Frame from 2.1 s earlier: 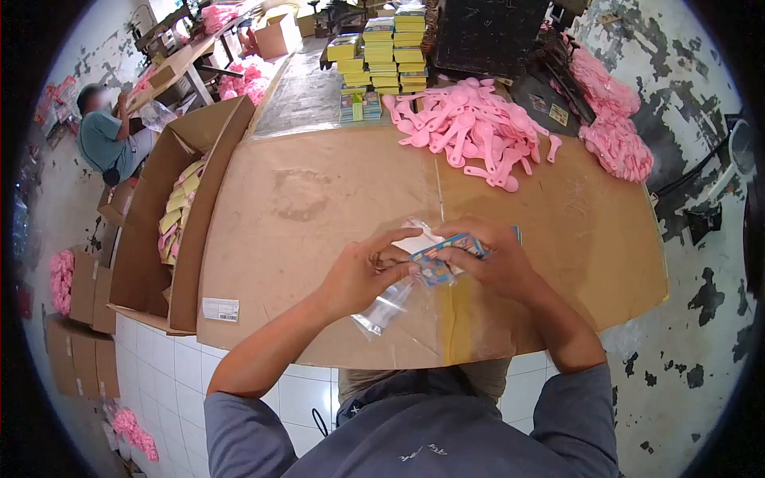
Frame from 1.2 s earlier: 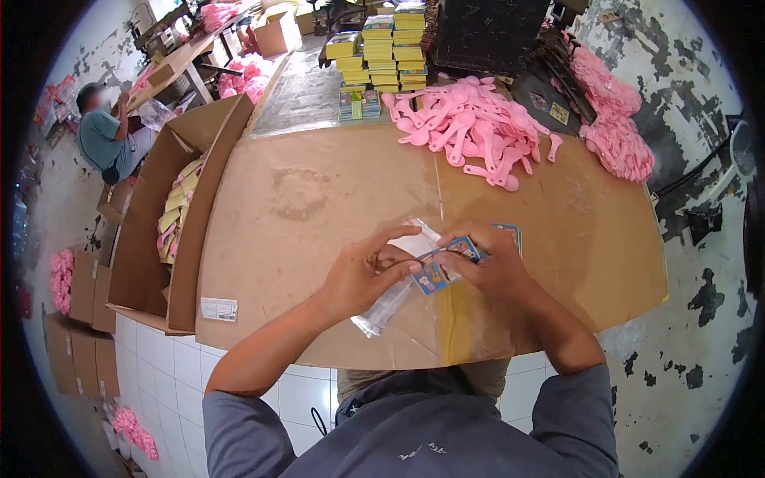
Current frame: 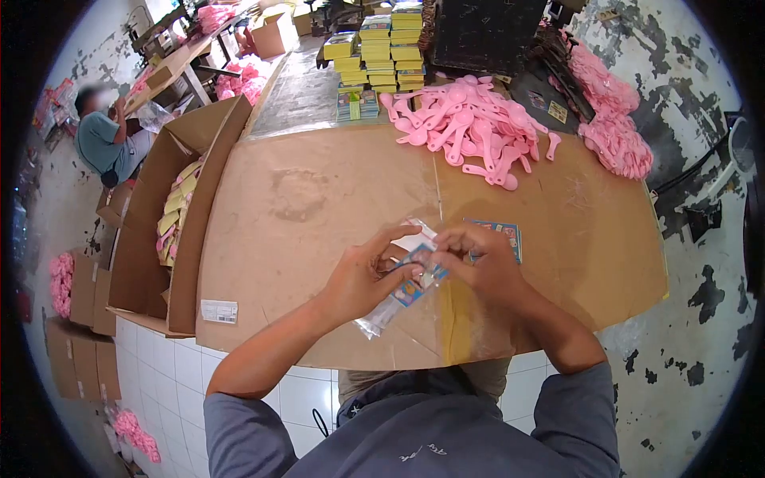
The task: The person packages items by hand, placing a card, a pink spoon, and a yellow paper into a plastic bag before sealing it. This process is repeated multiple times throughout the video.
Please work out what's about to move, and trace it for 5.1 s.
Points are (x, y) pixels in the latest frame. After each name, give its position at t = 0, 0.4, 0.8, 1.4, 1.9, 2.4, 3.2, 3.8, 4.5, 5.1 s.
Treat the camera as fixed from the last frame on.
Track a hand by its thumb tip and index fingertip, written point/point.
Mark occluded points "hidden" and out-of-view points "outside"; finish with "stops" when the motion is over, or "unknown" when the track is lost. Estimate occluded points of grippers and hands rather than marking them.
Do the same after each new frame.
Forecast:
blue picture card with yellow back: (416, 275) (400, 281) (391, 274) (391, 274) (397, 293) (394, 320) (400, 308) (404, 298) (406, 307) (411, 310)
clear plastic bag: (406, 284) (397, 283) (395, 270) (395, 269) (405, 275) (403, 300) (406, 254) (404, 282) (412, 284) (416, 290)
pink plastic spoon: hidden hidden (504, 150) (443, 225) (416, 254) (396, 298) (424, 252) hidden hidden hidden
left hand: (415, 272)/(416, 231) (410, 266)/(411, 225) (397, 246)/(400, 221) (401, 250)/(402, 222) (409, 264)/(415, 246) (408, 276)/(425, 252) (406, 290)/(414, 233) (404, 266)/(399, 223) (406, 274)/(411, 225) (408, 278)/(414, 233)
right hand: (437, 259)/(435, 246) (466, 212)/(464, 201) (487, 157)/(496, 141) (475, 220)/(461, 207) (434, 235)/(412, 211) (436, 265)/(407, 253) (436, 239)/(425, 218) (415, 242)/(411, 225) (458, 216)/(458, 204) (463, 210)/(466, 199)

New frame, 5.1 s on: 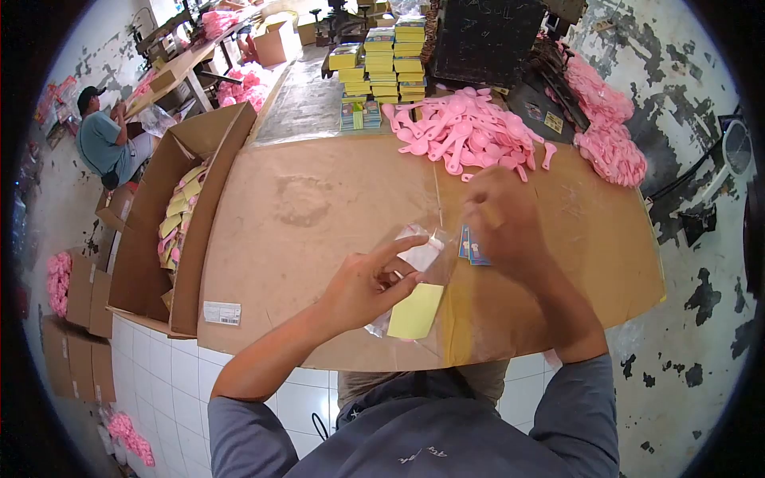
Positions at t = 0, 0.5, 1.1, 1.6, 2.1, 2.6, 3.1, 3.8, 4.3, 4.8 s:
blue picture card with yellow back: (415, 311) (412, 289) (409, 297) (415, 288) (418, 283) (422, 274) (426, 276) (426, 272) (415, 255) hidden
clear plastic bag: (420, 292) (415, 270) (415, 276) (417, 278) (418, 278) (422, 272) (426, 276) (427, 274) (416, 257) hidden
pink plastic spoon: hidden hidden hidden hidden hidden hidden (429, 305) (429, 303) (417, 293) hidden
left hand: (411, 281)/(417, 237) (408, 259)/(411, 238) (407, 264)/(408, 244) (406, 256)/(412, 254) (407, 254)/(412, 246) (404, 250)/(412, 238) (398, 249)/(412, 243) (401, 252)/(412, 240) (399, 255)/(402, 239) (366, 226)/(362, 213)
right hand: (465, 215)/(467, 204) (589, 187)/(590, 170) (495, 232)/(492, 225) (611, 183)/(613, 169) (430, 272)/(419, 253) (444, 249)/(435, 243) (455, 245)/(443, 242) (446, 257)/(442, 239) (454, 251)/(448, 218) (497, 244)/(492, 217)

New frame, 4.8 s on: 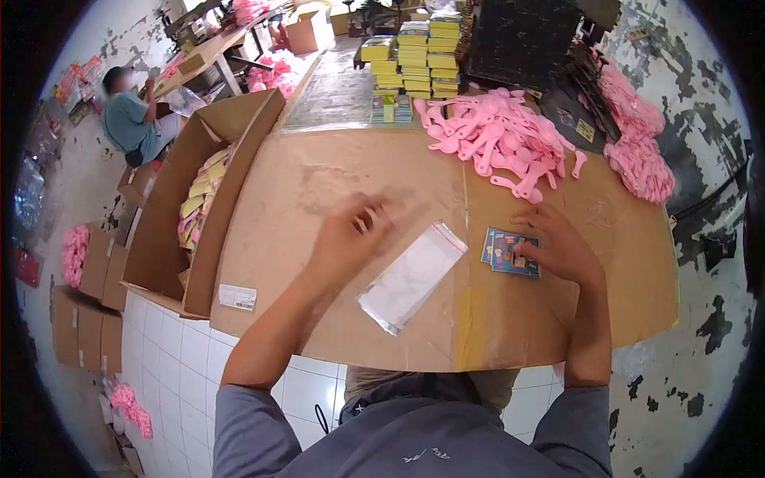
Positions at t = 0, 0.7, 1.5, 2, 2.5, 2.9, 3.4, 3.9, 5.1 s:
blue picture card with yellow back: (515, 253) (498, 246) (461, 272) (427, 272) (428, 276) (424, 290) (406, 314) (417, 322) (430, 315)
clear plastic bag: (412, 277) (413, 278) (429, 289) (420, 279) (428, 275) (429, 285) (420, 303) (427, 307) (434, 295)
pink plastic spoon: hidden hidden hidden (523, 188) (492, 231) (480, 246) (455, 264) (424, 302) (438, 283)
left hand: (390, 222)/(387, 208) (414, 243)/(415, 230) (438, 277)/(443, 238) (430, 258)/(432, 234) (432, 256)/(438, 236) (432, 266)/(443, 257) (440, 273)/(452, 265) (435, 280)/(454, 265) (435, 286)/(443, 241)
right hand: (521, 251)/(518, 223) (504, 238)/(501, 224) (459, 265)/(455, 243) (523, 206)/(515, 191) (517, 224)/(517, 217) (512, 236)/(520, 234) (478, 260)/(450, 227) (471, 275)/(459, 264) (458, 249)/(457, 236)

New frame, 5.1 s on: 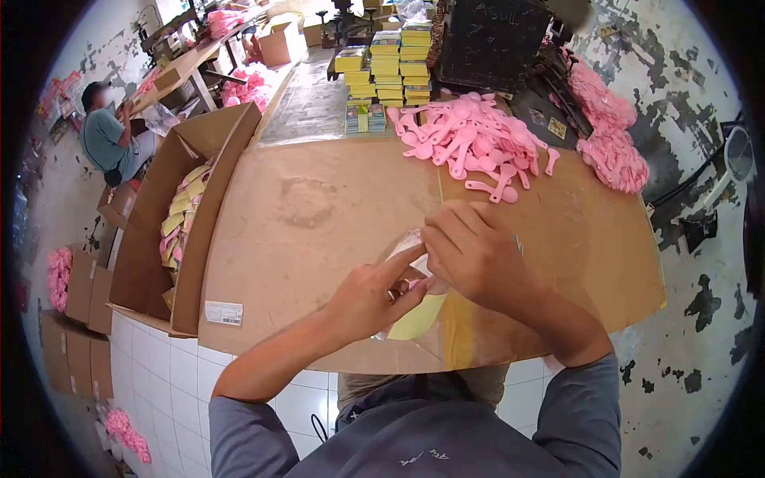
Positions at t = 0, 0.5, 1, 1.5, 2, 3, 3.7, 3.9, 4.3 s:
blue picture card with yellow back: (416, 315) (422, 291) (422, 286) (426, 284) (431, 284) (426, 278) (161, 163) hidden hidden
clear plastic bag: (418, 296) (423, 267) (421, 267) (426, 277) (432, 279) (427, 278) (161, 163) hidden hidden
pink plastic spoon: (421, 284) (419, 258) (416, 254) (414, 247) (418, 251) (413, 246) hidden hidden hidden
left hand: (419, 288)/(423, 244) (412, 258)/(422, 245) (409, 251)/(416, 246) (402, 253)/(411, 241) (405, 250)/(415, 246) (404, 250)/(411, 238) (254, 178)/(266, 159) (395, 252)/(384, 241) (395, 254)/(389, 249)
right hand: (438, 251)/(436, 238) (599, 206)/(595, 190) (446, 268)/(439, 242) (447, 246)/(438, 243) (451, 251)/(443, 250) (447, 272)/(440, 250) (507, 237)/(503, 218) (501, 251)/(499, 233) (508, 228)/(504, 221)

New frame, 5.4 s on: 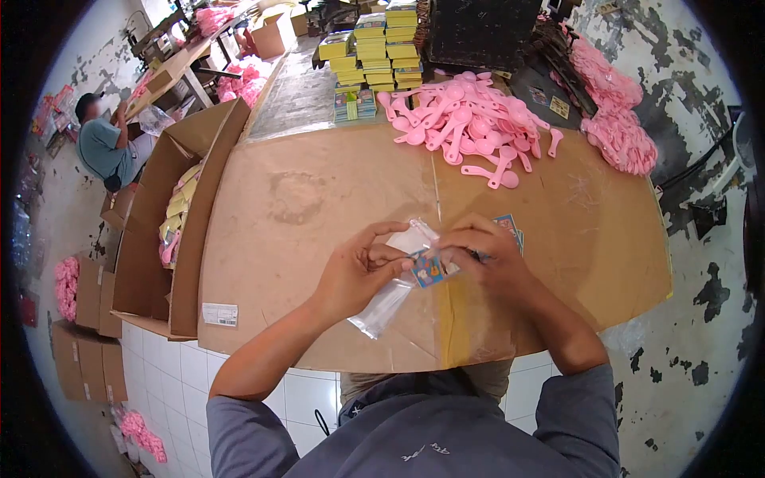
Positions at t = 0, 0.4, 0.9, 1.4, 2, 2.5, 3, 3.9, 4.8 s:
blue picture card with yellow back: (435, 265) (409, 264) (398, 285) (400, 285) (383, 306) (393, 308) (406, 311) (396, 295) (407, 280)
clear plastic bag: (400, 282) (396, 283) (393, 288) (402, 286) (393, 291) (405, 264) (405, 289) (397, 276) (407, 274)
pink plastic spoon: (501, 167) (501, 167) (500, 170) (452, 218) (404, 263) (407, 287) (402, 278) (396, 265) hidden
left hand: (407, 267)/(403, 230) (403, 256)/(401, 224) (401, 253)/(403, 230) (405, 258)/(407, 231) (397, 250)/(408, 239) (393, 259)/(401, 220) (405, 273)/(413, 241) (392, 259)/(394, 225) (389, 244)/(399, 239)
right hand: (447, 254)/(440, 229) (440, 263)/(433, 239) (510, 188)/(491, 174) (456, 207)/(456, 174) (436, 237)/(428, 212) (435, 263)/(427, 254) (428, 253)/(425, 234) (593, 191)/(590, 185) (424, 256)/(415, 235)

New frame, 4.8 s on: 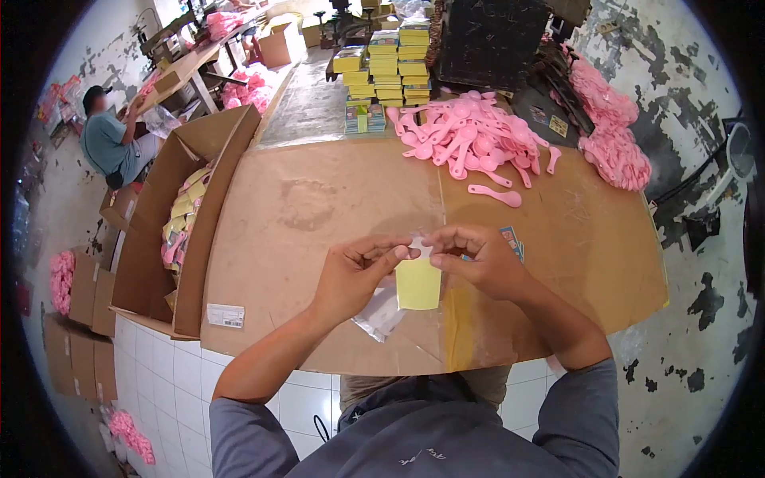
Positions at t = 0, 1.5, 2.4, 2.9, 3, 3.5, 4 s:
blue picture card with yellow back: (418, 283) (430, 282) (427, 285) (427, 284) (425, 282) (367, 215) hidden
clear plastic bag: (418, 277) (431, 280) (427, 283) (427, 283) (425, 280) (367, 215) hidden
left hand: (402, 249)/(411, 246) (406, 257)/(415, 238) (402, 254)/(410, 249) (402, 255)/(409, 245) (400, 254)/(406, 245) (338, 221)/(344, 212) (397, 258)/(389, 242)
right hand: (434, 262)/(425, 242) (448, 249)/(438, 243) (451, 255)/(441, 253) (447, 260)/(439, 240) (442, 268)/(435, 237) (479, 236)/(470, 203) (501, 247)/(501, 230)

